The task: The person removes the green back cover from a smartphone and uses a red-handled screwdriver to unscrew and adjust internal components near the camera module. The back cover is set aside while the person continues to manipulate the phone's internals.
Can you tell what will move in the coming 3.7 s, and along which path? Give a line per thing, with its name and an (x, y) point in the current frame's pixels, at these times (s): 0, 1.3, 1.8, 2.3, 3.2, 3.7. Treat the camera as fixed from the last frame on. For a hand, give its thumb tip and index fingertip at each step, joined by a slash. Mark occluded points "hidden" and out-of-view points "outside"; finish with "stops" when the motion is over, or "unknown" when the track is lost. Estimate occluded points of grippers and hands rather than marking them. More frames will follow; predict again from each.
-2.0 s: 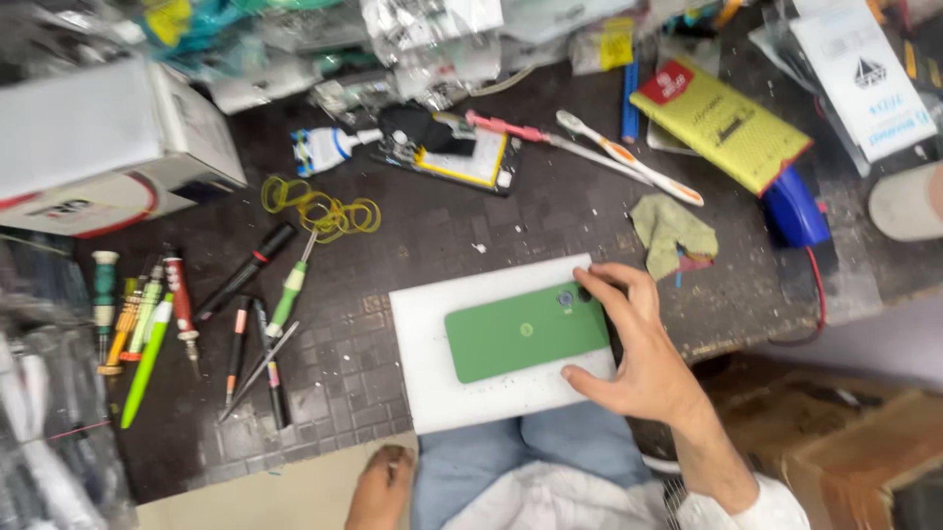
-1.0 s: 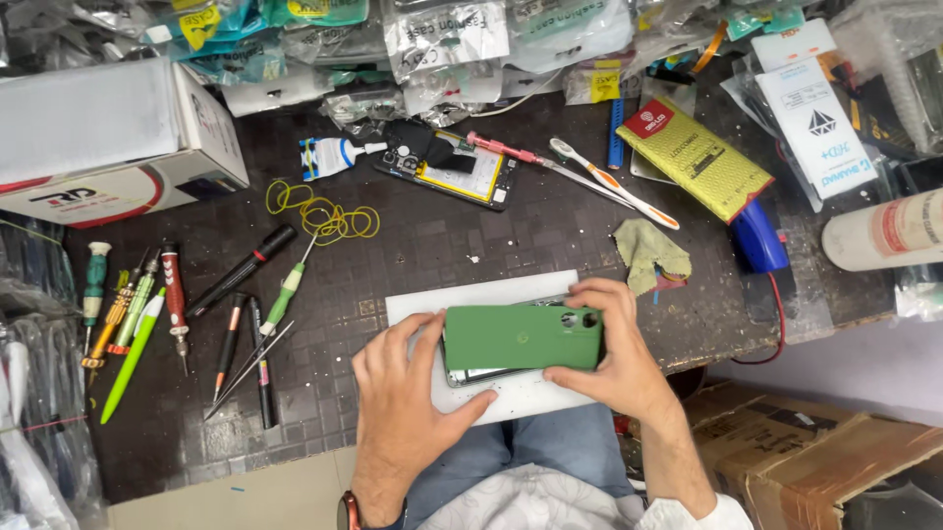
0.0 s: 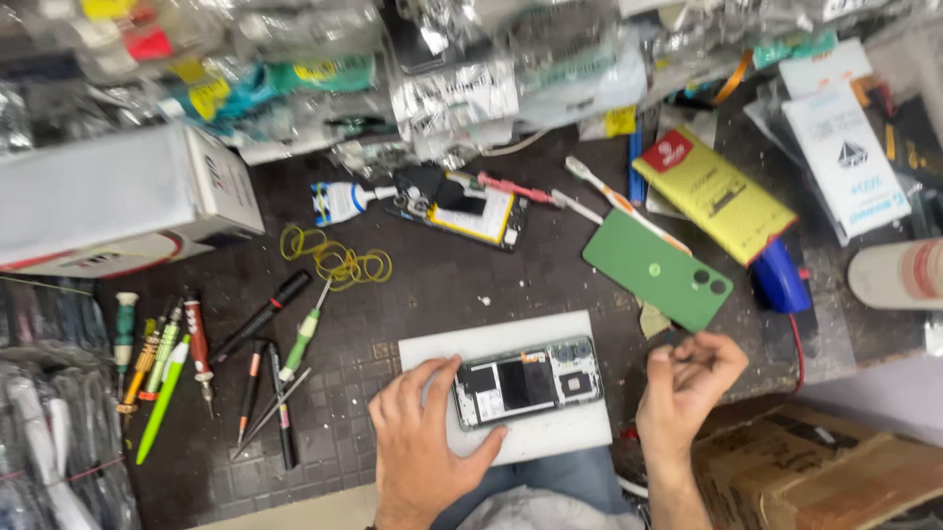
pinkish-red precision screwdriver: (522, 190) (522, 190) (522, 190) (522, 190) (594, 173) (671, 347)
left hand: (502, 431)/(455, 359) outside outside outside (531, 416)/(476, 346) (529, 423)/(483, 352)

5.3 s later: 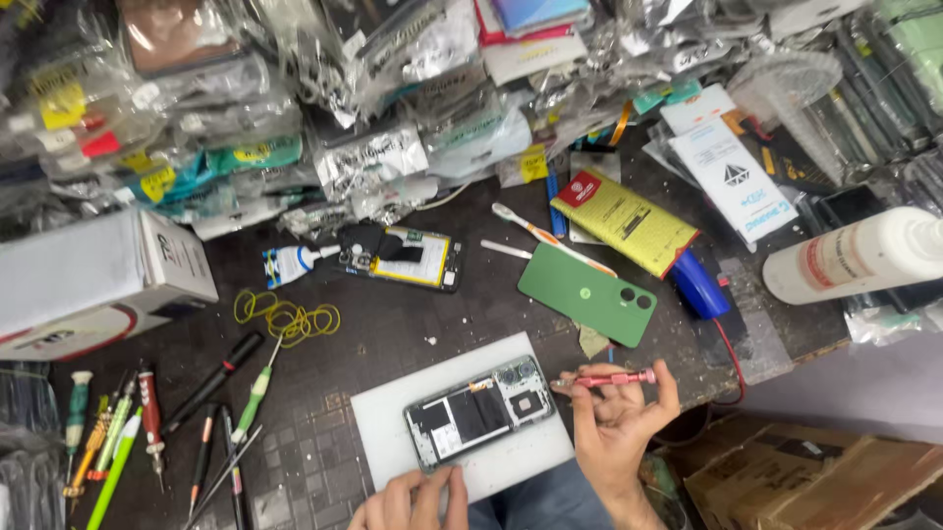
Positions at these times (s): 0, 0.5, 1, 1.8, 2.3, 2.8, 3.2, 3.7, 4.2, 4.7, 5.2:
pinkish-red precision screwdriver: (607, 380) (600, 385) (582, 384) (560, 382) (616, 391) (560, 413) (570, 406) (592, 404) (568, 394) (552, 395) (544, 397)
left hand: (451, 474)/(441, 470) outside outside (464, 472)/(395, 409) (466, 472)/(405, 406) (453, 472)/(391, 402) (466, 475)/(395, 397) (467, 473)/(415, 402) stops
right hand: (581, 391)/(652, 362) (576, 393)/(648, 367) (564, 391)/(622, 372) (568, 385)/(588, 371) (619, 381)/(646, 339) (544, 414)/(553, 387) (574, 418)/(559, 383) (596, 408)/(620, 392) (572, 400)/(608, 377) (560, 401)/(591, 379) (548, 403)/(564, 389)

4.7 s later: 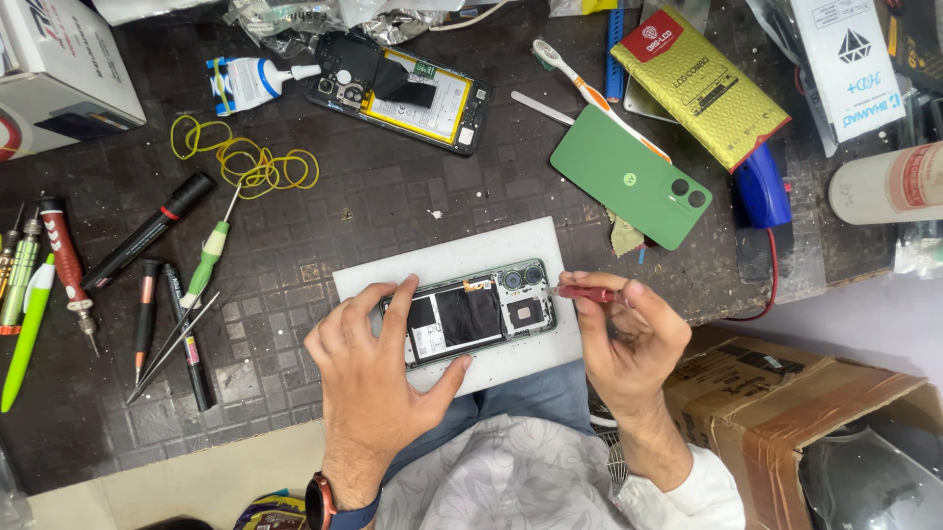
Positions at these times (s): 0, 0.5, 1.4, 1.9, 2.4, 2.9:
right hand: (582, 299)/(636, 280) (569, 300)/(603, 287) (575, 293)/(601, 279) (583, 295)/(611, 281) (576, 304)/(634, 295) (576, 294)/(619, 288)

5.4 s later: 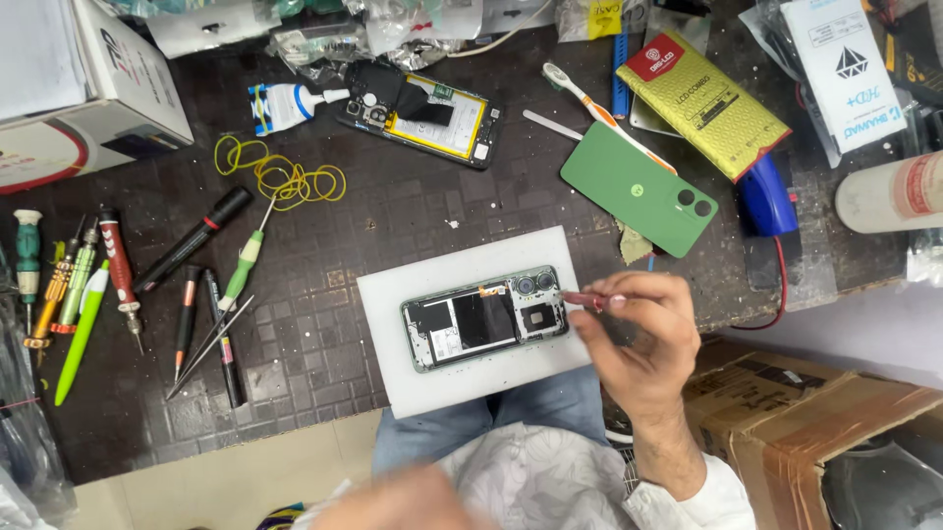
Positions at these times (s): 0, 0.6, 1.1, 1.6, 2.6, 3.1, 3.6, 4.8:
pinkish-red precision screwdriver: (589, 300) (595, 298) (594, 297) (603, 292) (623, 304) (615, 320) (605, 335) (607, 328)
right hand: (580, 311)/(618, 301) (600, 303)/(639, 294) (578, 310)/(629, 295) (599, 297)/(650, 282) (619, 310)/(675, 295) (609, 320)/(664, 311) (593, 341)/(626, 335) (594, 328)/(644, 326)

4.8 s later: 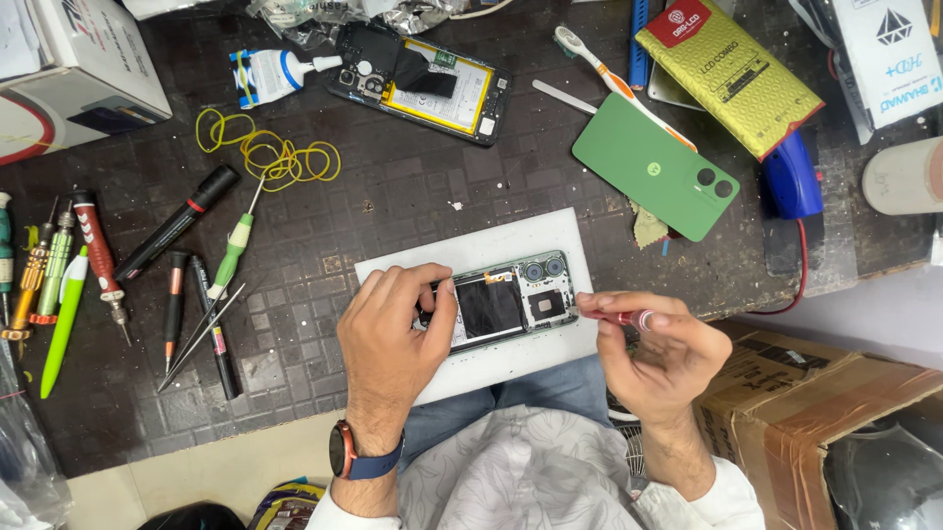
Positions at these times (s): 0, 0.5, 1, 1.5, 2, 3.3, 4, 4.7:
green phone back cover: (654, 168) (654, 168) (654, 168) (654, 168) (654, 168) (654, 168) (656, 167) (534, 172)
pinkish-red precision screwdriver: (619, 317) (613, 322) (621, 319) (621, 315) (619, 318) (648, 307) (655, 265) (664, 217)
left hand: (446, 283)/(446, 276) (446, 282)/(447, 275) (447, 281)/(446, 274) (446, 281)/(447, 274) (447, 281)/(446, 274) (560, 336)/(544, 319) (498, 319)/(493, 316) (444, 306)/(437, 300)
right hand: (604, 316)/(660, 315) (603, 323)/(658, 321) (601, 321)/(669, 316) (612, 317)/(663, 312) (600, 327)/(657, 318) (639, 304)/(715, 294) (669, 217)/(730, 163) (618, 210)/(635, 209)

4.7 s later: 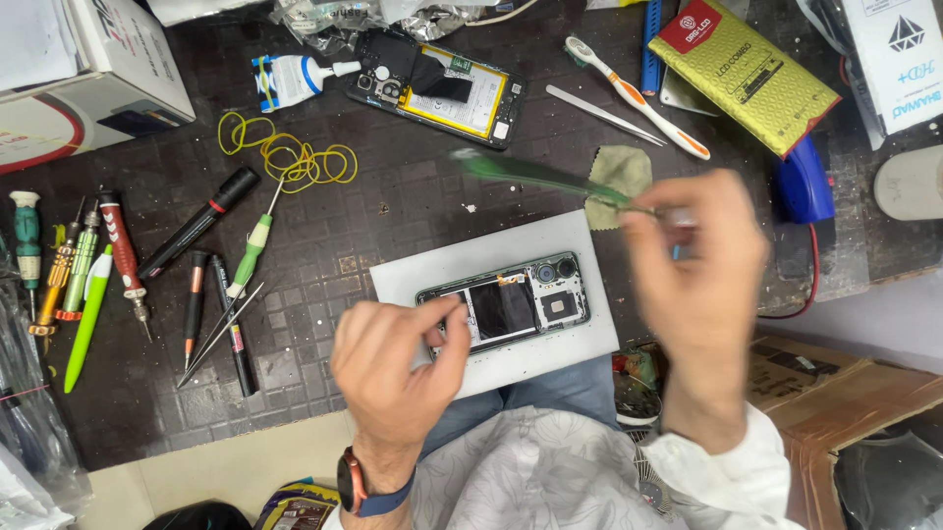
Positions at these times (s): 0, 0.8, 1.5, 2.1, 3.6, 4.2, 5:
green phone back cover: (548, 178) (415, 179) (413, 188) stops
pinkish-red precision screwdriver: (676, 224) (620, 153) (578, 99) (668, 274) (665, 317) (617, 329) (626, 341)
left hand: (459, 309)/(452, 303) (422, 192)/(417, 181) (413, 237)/(396, 211) (449, 290)/(434, 267) stops
right hand: (631, 217)/(648, 215) (525, 193)/(532, 182) (570, 108)/(564, 90) (661, 273)/(722, 226) (634, 316)/(708, 292) (605, 333)/(634, 327) (601, 346)/(661, 351)

